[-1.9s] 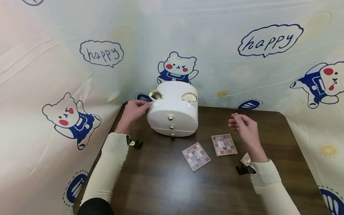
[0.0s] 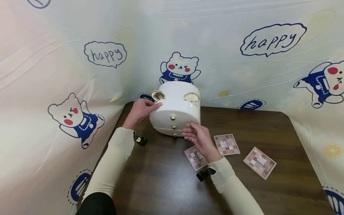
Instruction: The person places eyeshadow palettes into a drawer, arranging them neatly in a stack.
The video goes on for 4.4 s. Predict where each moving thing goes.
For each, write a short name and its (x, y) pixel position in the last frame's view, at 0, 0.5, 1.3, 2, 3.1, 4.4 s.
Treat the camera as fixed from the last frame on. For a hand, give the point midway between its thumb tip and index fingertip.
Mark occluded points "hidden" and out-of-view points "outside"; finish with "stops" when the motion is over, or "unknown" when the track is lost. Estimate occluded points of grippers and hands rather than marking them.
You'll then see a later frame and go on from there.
white drawer with gold knob: (173, 118) (173, 118) (173, 117) (173, 120) (172, 130) (171, 135)
right hand: (183, 124) (173, 122) (168, 118) (167, 123) (166, 137) (164, 145)

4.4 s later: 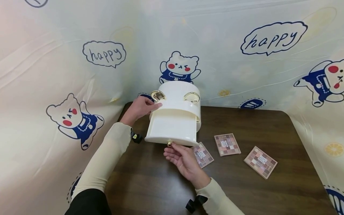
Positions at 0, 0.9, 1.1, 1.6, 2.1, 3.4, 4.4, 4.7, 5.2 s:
pink square eyeshadow palette: (202, 155) (202, 155) (202, 155) (197, 156) (197, 156) (208, 147) (207, 133) (195, 131) (180, 127)
right hand: (165, 146) (184, 158) (188, 159) (195, 161) (197, 164) (210, 153) (212, 139) (200, 135) (184, 128)

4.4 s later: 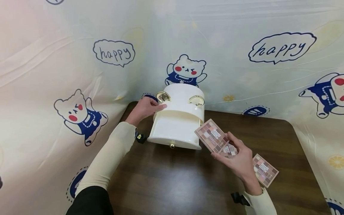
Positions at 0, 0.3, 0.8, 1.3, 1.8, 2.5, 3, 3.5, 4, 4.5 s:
pink square eyeshadow palette: (212, 136) (200, 133) (185, 128) (176, 124) (176, 125) stops
right hand: (216, 143) (205, 139) (189, 130) (177, 127) (176, 127) (180, 122) (191, 127) (206, 134) (218, 143) (222, 150)

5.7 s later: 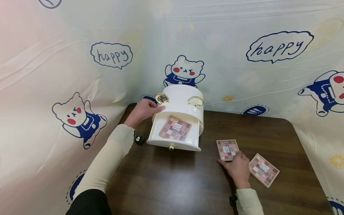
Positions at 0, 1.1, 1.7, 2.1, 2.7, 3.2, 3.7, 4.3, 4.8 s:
pink square eyeshadow palette: (228, 150) (228, 138) (222, 131) (211, 129) (192, 130) (181, 126) (176, 125) stops
right hand: (224, 159) (228, 145) (223, 139) (213, 136) (195, 134) (184, 129) (176, 128) (178, 125) (189, 128)

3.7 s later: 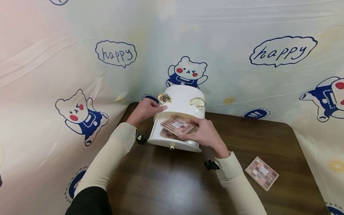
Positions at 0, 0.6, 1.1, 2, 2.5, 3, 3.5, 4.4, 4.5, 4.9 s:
right hand: (178, 128) (180, 125) (191, 129) (213, 139) (228, 144) (239, 149) (249, 158) (260, 175) (261, 177) (263, 181)

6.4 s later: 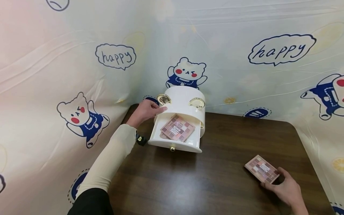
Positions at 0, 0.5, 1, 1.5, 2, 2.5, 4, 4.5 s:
pink square eyeshadow palette: (262, 170) (260, 165) (256, 160) (250, 154) (242, 149) (231, 144) (197, 137) (187, 133)
right hand: (267, 176) (265, 171) (260, 166) (254, 160) (247, 155) (236, 149) (204, 137) (194, 133)

